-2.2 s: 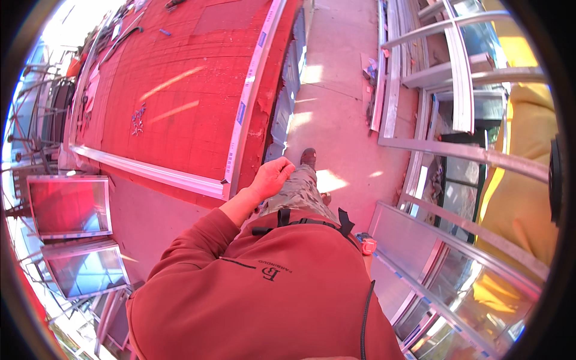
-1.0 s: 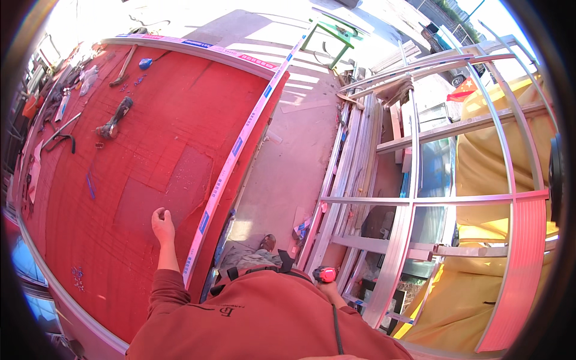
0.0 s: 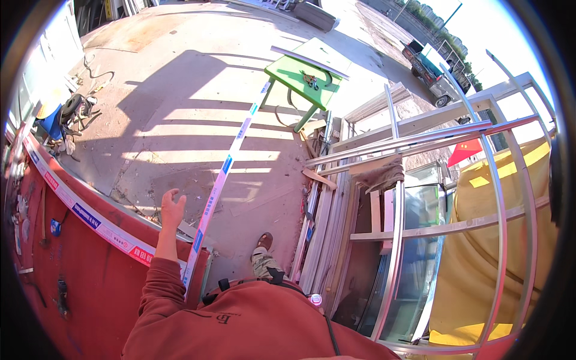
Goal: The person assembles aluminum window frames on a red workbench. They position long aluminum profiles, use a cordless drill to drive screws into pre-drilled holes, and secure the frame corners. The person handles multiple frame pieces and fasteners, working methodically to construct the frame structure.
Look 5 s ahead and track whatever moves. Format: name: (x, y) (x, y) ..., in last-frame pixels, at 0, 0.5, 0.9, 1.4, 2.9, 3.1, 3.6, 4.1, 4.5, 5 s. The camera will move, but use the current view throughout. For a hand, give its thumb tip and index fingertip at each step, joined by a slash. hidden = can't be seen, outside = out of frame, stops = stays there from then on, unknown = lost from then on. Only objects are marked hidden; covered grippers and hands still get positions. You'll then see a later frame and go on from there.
blue and black cordless driver with yellow bit holder: (315, 301) (336, 191) (334, 141) (305, 78) (124, 64) (100, 75) (37, 104) (22, 172) (28, 177) (27, 178)
left hand: (182, 198)/(176, 191) (213, 159)/(210, 162) (237, 122)/(233, 128) (226, 144)/(224, 154) (168, 125)/(174, 127) (152, 136)/(158, 137) (75, 158)/(80, 162) (42, 170)/(45, 173) (36, 225)/(37, 231) (37, 231)/(38, 233)
right hand: (307, 305)/(308, 306) (331, 202)/(332, 203) (332, 149)/(333, 149) (309, 86)/(308, 86) (135, 67)/(135, 67) (110, 78)/(111, 77) (48, 105)/(44, 106) (29, 169)/(23, 182) (35, 170)/(29, 185) (35, 169)/(28, 184)

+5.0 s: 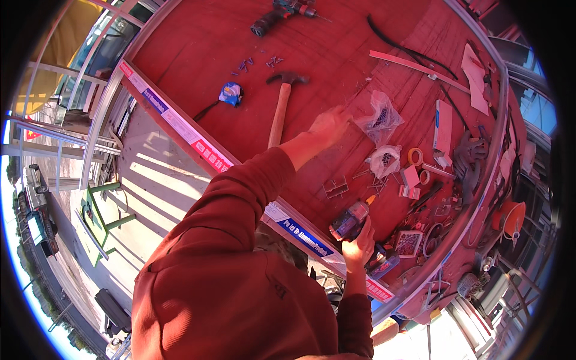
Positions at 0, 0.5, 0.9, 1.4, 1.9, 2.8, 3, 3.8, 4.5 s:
blue and black cordless driver with yellow bit holder: (351, 221) (349, 222) (356, 220) (356, 220) (356, 220) (359, 208) (368, 209) stops
long aluminum profile with blue labels: (491, 184) (491, 184) (491, 184) (491, 184) (413, 293) (421, 277) (415, 282) (407, 289) (406, 288)
aluminum crosspiece with red and navy labels: (243, 180) (243, 180) (243, 180) (243, 180) (243, 180) (243, 180) (243, 180) (312, 213) (317, 223)
left hand: (347, 124)/(346, 121) (264, 67)/(261, 59) (254, 59)/(248, 60) (403, 269)/(396, 263) (423, 286)/(431, 281) (400, 203)/(394, 180) (410, 244)/(420, 230) (378, 286)/(391, 275) (375, 286)/(388, 274)
right hand: (347, 237)/(371, 216) (346, 242)/(368, 219) (342, 236)/(363, 217) (373, 289)/(390, 285) (358, 317)/(366, 313) (370, 306)/(374, 300) (369, 305)/(373, 298) stops

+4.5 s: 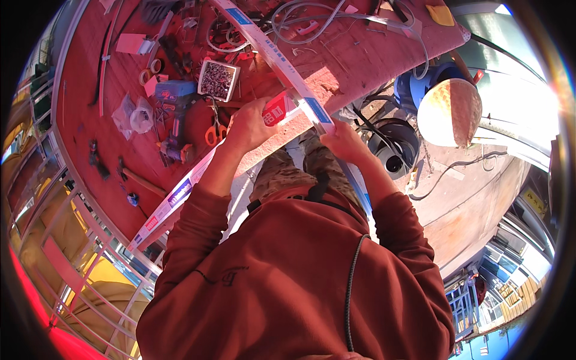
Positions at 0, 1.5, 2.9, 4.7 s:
blue and black cordless driver with yellow bit holder: (176, 130) (176, 130) (409, 157) (388, 132)
long aluminum profile with blue labels: (288, 79) (270, 64) stops
aluminum crosspiece with red and navy labels: (198, 171) (191, 198) (255, 147) (255, 147)
left hand: (277, 126)/(272, 100) (230, 153)/(223, 145) (314, 61)/(314, 56) (322, 30)/(321, 23)
right hand: (324, 138)/(321, 124) (243, 123)/(222, 103) (388, 164)/(390, 166) (370, 146)/(372, 137)

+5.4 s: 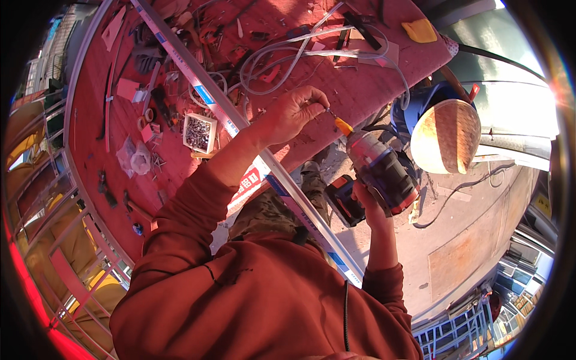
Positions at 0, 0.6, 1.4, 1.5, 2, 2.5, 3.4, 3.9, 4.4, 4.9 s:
blue and black cordless driver with yellow bit holder: (378, 175) (376, 179) (369, 182) (371, 187) (364, 189) (367, 188) (365, 186) (363, 184) (359, 184) (350, 169)
long aluminum profile with blue labels: (236, 124) (236, 124) (236, 124) (236, 124) (248, 145) (239, 147) (238, 139) stops
aluminum crosspiece with red and navy labels: (241, 189) (241, 189) (241, 189) (241, 189) hidden hidden hidden hidden hidden (216, 169)
small silver screw: (328, 110) (323, 117) (295, 143) (291, 157) (279, 200) (279, 212) (278, 205) (276, 206) (273, 205) (276, 193)
left hand: (322, 109)/(326, 106) (319, 114)/(321, 114) (288, 135)/(287, 122) (258, 142)/(253, 127) (264, 158)/(262, 165) (263, 165)/(255, 166) (268, 171)/(259, 168) (267, 177)/(259, 169) (260, 180)/(243, 166) (265, 168)/(257, 172)
right hand: (351, 188)/(355, 173) (351, 194)/(359, 175) (348, 201)/(360, 177) (353, 209)/(365, 182) (362, 209)/(357, 181) (360, 207)/(352, 182) (355, 205)/(347, 181) (355, 203)/(345, 180) (357, 200)/(346, 177) (349, 190)/(335, 167)

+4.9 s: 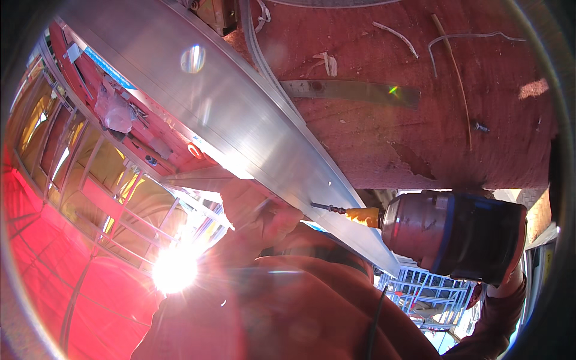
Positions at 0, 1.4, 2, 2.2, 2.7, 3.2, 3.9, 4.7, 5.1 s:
blue and black cordless driver with yellow bit holder: (450, 234) (433, 232) (471, 227) (470, 243) (463, 249) (459, 233) (457, 239) (424, 211) (439, 213)
long aluminum profile with blue labels: (239, 121) (238, 116) (224, 108) (224, 108) (224, 108) (224, 108) (224, 108) (245, 137) (243, 143)
aluminum crosspiece with red and navy labels: (207, 178) (194, 180) (229, 284) (229, 284) (229, 284) (229, 284) (229, 284) (203, 202) (196, 199)
small silver screw: (320, 206) (310, 207) hidden hidden hidden hidden hidden (297, 223) (297, 223)
small silver screw: (481, 128) (481, 128) (481, 128) (454, 90) (460, 184) (462, 202) (429, 211) (316, 181) (319, 195)
left hand: (303, 224)/(291, 178) (294, 203)/(289, 181) (392, 209)/(394, 221) (465, 115)/(473, 97) (475, 213)/(487, 194) (470, 226)/(469, 211) (427, 257)/(426, 204) (302, 236)/(288, 208) (304, 236)/(293, 207)
right hand: (427, 262)/(432, 213) (407, 274)/(400, 226) (441, 246)/(468, 215) (440, 255)/(461, 224) (429, 255)/(445, 227) (424, 235)/(441, 218) (416, 243)/(449, 241) (413, 245)/(412, 214) (423, 251)/(422, 219)

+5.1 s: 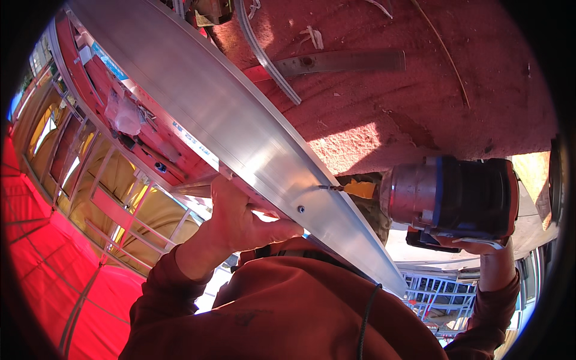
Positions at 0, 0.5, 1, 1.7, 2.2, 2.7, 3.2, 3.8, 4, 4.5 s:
blue and black cordless driver with yellow bit holder: (448, 198) (441, 195) (444, 200) (385, 167) (426, 212) (420, 216) (420, 209) (422, 210) (421, 194) (449, 185)
long aluminum profile with blue labels: (243, 130) (240, 132) (244, 131) (251, 155) (248, 127) (246, 125) (250, 125) (242, 122) (222, 88) (217, 45)
aluminum crosspiece with red and navy labels: (198, 187) (193, 185) (192, 182) (260, 205) (201, 189) (202, 182) (202, 177) (197, 177) (189, 191) (184, 221)
small silver screw: (301, 209) (301, 209) (301, 209) (301, 209) (301, 209) (301, 209) (301, 194) (301, 192) hidden hidden
small silver screw: (323, 187) (320, 184) (322, 187) (319, 181) (317, 177) (317, 177) (317, 177) (317, 177) hidden hidden
left hand: (307, 224)/(295, 196) (309, 222)/(301, 189) (303, 224)/(292, 194) (250, 182)/(243, 160) (301, 206)/(297, 176) (297, 192)/(304, 181) (307, 195)/(301, 179) (298, 193)/(307, 178) (307, 189)/(305, 176) (314, 170)/(305, 151)
right hand: (435, 240)/(431, 206) (434, 231)/(428, 195) (428, 230)/(420, 195) (384, 204)/(379, 172) (433, 233)/(422, 197) (414, 238)/(408, 190) (417, 227)/(405, 183) (409, 243)/(394, 197) (419, 227)/(403, 184) (438, 216)/(431, 172)

